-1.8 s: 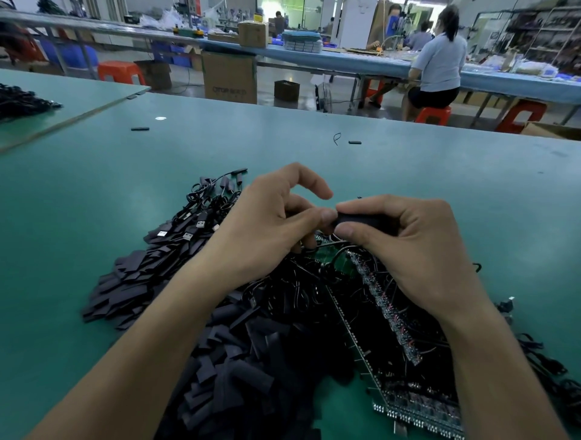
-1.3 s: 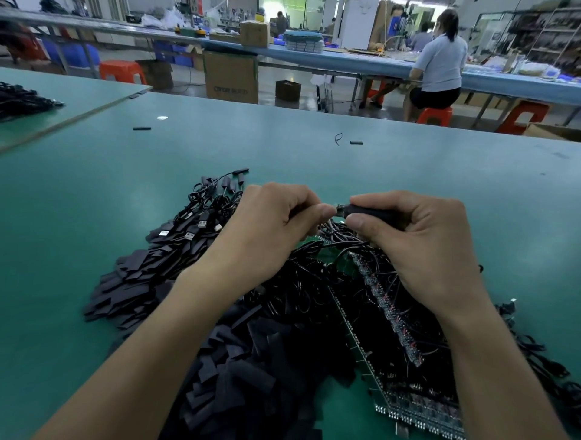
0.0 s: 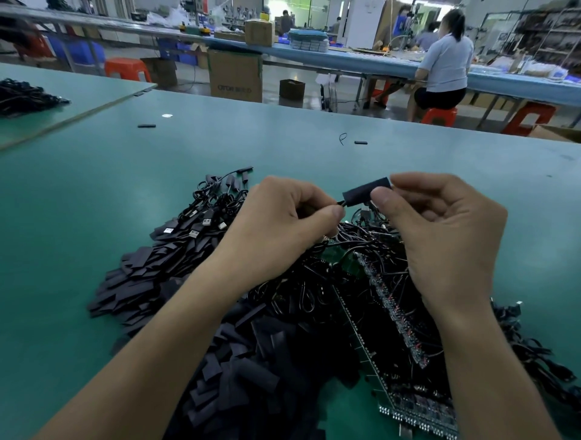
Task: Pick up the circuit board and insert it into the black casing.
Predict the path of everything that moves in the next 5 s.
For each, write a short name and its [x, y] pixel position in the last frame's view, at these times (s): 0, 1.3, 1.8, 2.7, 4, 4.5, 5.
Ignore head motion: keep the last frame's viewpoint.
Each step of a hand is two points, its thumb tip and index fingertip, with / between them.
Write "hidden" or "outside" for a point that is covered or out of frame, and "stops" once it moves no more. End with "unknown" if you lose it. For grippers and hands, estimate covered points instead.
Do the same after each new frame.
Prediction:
black sleeve casing: [367, 191] [408, 176] [256, 144] hidden hidden hidden hidden
small circuit board with black cable: [342, 203] [364, 205] [241, 158] hidden hidden hidden hidden
small circuit board with black cable: hidden hidden hidden [362, 212] [243, 148] [234, 140] [226, 132]
short strip of joined circuit boards with cables: hidden hidden hidden [393, 220] [395, 201] [375, 226] [429, 215]
left hand: [341, 208]/[340, 224] [355, 257]/[344, 243] [248, 167]/[244, 175] [364, 216]/[359, 211] [225, 111]/[236, 124] [321, 154]/[325, 160] [272, 124]/[269, 133]
right hand: [372, 188]/[396, 168] [402, 177]/[430, 168] [348, 242]/[350, 213] [356, 219]/[367, 214] [382, 200]/[399, 206] [347, 225]/[339, 213] [404, 207]/[396, 200]

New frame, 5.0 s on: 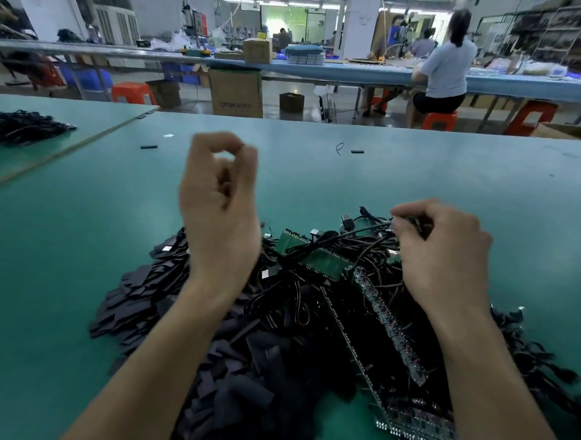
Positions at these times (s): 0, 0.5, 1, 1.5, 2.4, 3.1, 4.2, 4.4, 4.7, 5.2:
small circuit board with black cable: [213, 154] [206, 147] [229, 133] [273, 154] [331, 201] [336, 206] [339, 217] stops
black sleeve casing: hidden hidden hidden [296, 226] [370, 208] [373, 212] [372, 218] [360, 229] [363, 228] [364, 225]
short strip of joined circuit boards with cables: [413, 225] [412, 257] stops
left hand: [252, 146]/[248, 155] [205, 154]/[209, 126] [226, 134]/[228, 139] [256, 157]/[262, 139] [317, 201]/[315, 204] [321, 205]/[320, 214] [323, 214]/[322, 222] [328, 224]/[330, 227] [332, 222]/[318, 226] [325, 216]/[319, 237]
right hand: [392, 216]/[382, 211] [285, 242]/[272, 237] [246, 264]/[243, 273] [304, 226]/[295, 213] [354, 209]/[361, 188] [351, 209]/[360, 194] [354, 224]/[356, 199] [345, 238]/[342, 214] [343, 230]/[344, 215] [349, 228]/[350, 208]

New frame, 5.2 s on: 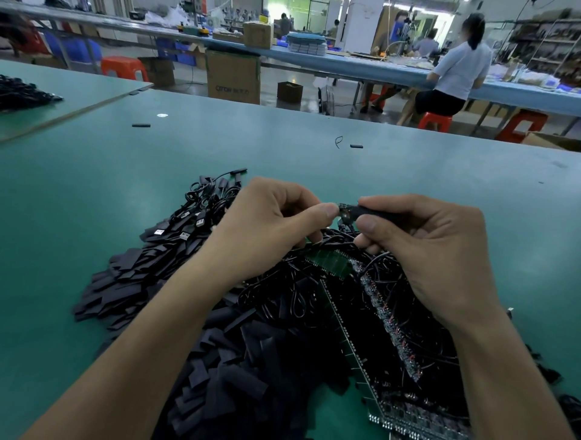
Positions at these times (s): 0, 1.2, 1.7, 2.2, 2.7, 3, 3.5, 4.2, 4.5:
small circuit board with black cable: [346, 213] [346, 211] [352, 215] [356, 194] [235, 182] hidden hidden hidden hidden
black sleeve casing: [375, 218] [365, 193] [372, 196] [406, 181] [244, 169] hidden hidden hidden hidden
small circuit board with black cable: hidden hidden hidden hidden hidden [367, 212] [349, 208] [337, 216] [238, 119]
short strip of joined circuit boards with cables: [420, 254] [420, 254] [420, 254] [420, 254] [397, 227] [383, 209] [366, 208] [354, 220] [390, 210]
left hand: [332, 207]/[325, 228] [338, 216]/[343, 230] [357, 220]/[352, 232] [332, 244]/[331, 236] [235, 191]/[221, 188] [277, 182]/[272, 187] [360, 218]/[335, 219] [342, 219]/[339, 230] [245, 128]/[246, 142]
right hand: [359, 220]/[361, 200] [364, 197]/[381, 163] [373, 192]/[386, 169] [430, 183]/[441, 160] [418, 237]/[398, 222] [381, 216]/[384, 176] [354, 209]/[367, 207] [342, 225]/[345, 232] [388, 201]/[398, 209]

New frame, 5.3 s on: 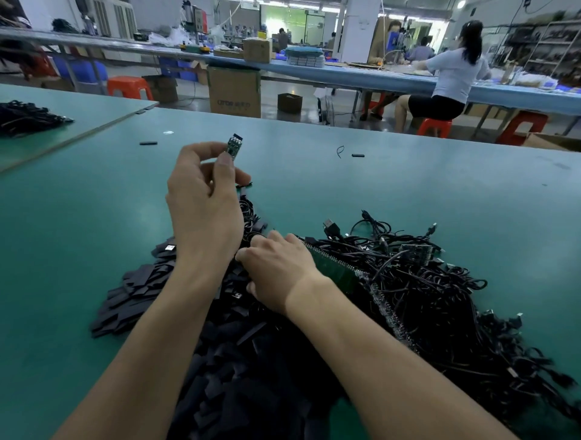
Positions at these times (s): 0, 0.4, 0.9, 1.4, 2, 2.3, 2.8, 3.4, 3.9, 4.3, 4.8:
small circuit board with black cable: [234, 146] [236, 143] [308, 189] [337, 216] [342, 218] [343, 221] [345, 226] [347, 229] [348, 231] [348, 234] [346, 236]
black sleeve casing: hidden hidden [347, 219] [379, 221] [375, 225] [374, 225] [378, 229] [377, 241] [381, 233] [381, 237] [372, 232]
left hand: [219, 151]/[227, 147] [222, 148]/[229, 147] [297, 188]/[303, 191] [323, 211]/[333, 217] [329, 214]/[337, 223] [332, 216]/[340, 226] [334, 219]/[344, 226] [343, 235]/[331, 236] [338, 228]/[335, 240] [340, 233]/[335, 249] [338, 238]/[341, 251]
right hand: [250, 271]/[244, 261] [248, 263]/[245, 265] [334, 231]/[355, 238] [359, 231]/[369, 205] [357, 234]/[366, 214] [358, 233]/[362, 212] [356, 236]/[363, 214] [352, 247]/[352, 225] [360, 239]/[365, 219] [357, 238]/[360, 224] [352, 237]/[361, 208]

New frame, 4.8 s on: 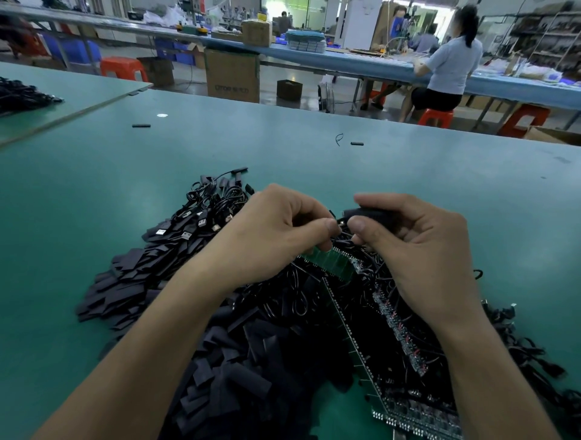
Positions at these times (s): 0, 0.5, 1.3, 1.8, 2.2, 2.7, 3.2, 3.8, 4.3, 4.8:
small circuit board with black cable: [341, 220] [342, 211] [350, 223] [276, 157] [231, 182] hidden hidden hidden hidden hidden
black sleeve casing: [369, 217] [361, 192] [386, 192] [282, 112] [244, 170] hidden hidden hidden hidden hidden
small circuit board with black cable: hidden hidden hidden hidden hidden hidden [354, 215] [340, 212] [283, 192] [251, 157]
short strip of joined circuit boards with cables: hidden hidden hidden hidden [406, 248] [390, 232] [371, 214] [361, 216] [385, 214] [396, 223]
left hand: [334, 223]/[336, 237] [339, 211]/[342, 227] [364, 252]/[352, 238] [282, 201]/[271, 181] [242, 192]/[223, 182] [376, 226]/[368, 226] [320, 217]/[326, 222] [346, 222]/[335, 225] [279, 168]/[291, 182] [220, 120]/[232, 114]
right hand: [348, 222]/[358, 192] [357, 199]/[377, 164] [379, 190]/[403, 169] [407, 211]/[398, 183] [389, 256]/[365, 244] [345, 229]/[342, 230] [354, 219]/[360, 224] [345, 225]/[341, 224] [388, 203]/[396, 199] [401, 204]/[380, 178]

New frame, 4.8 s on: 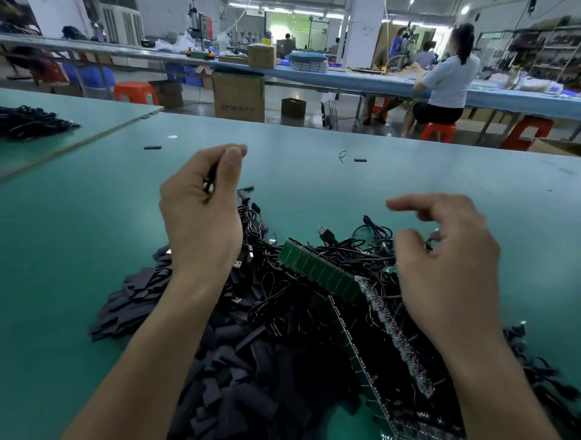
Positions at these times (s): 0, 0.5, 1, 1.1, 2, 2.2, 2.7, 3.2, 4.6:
small circuit board with black cable: [258, 181] [228, 148] [256, 150] [277, 161] [342, 212] [343, 216] [347, 223] [346, 232] [344, 237]
black sleeve casing: hidden hidden [264, 234] [292, 227] [377, 221] [385, 222] [382, 229] [376, 236] [375, 240]
short strip of joined circuit boards with cables: [397, 242] [410, 252] [410, 252] [410, 252] hidden hidden hidden hidden hidden
left hand: [229, 149]/[240, 143] [223, 159]/[219, 122] [252, 154]/[259, 151] [271, 165]/[280, 165] [331, 213]/[335, 217] [332, 212]/[338, 217] [336, 216]/[342, 225] [338, 223]/[343, 236] [339, 233]/[336, 249]
right hand: [401, 225]/[379, 200] [239, 269]/[247, 275] [270, 233]/[281, 248] [302, 222]/[304, 243] [356, 228]/[369, 199] [363, 224]/[374, 199] [360, 231]/[364, 214] [356, 243]/[359, 218] [352, 241]/[351, 222]

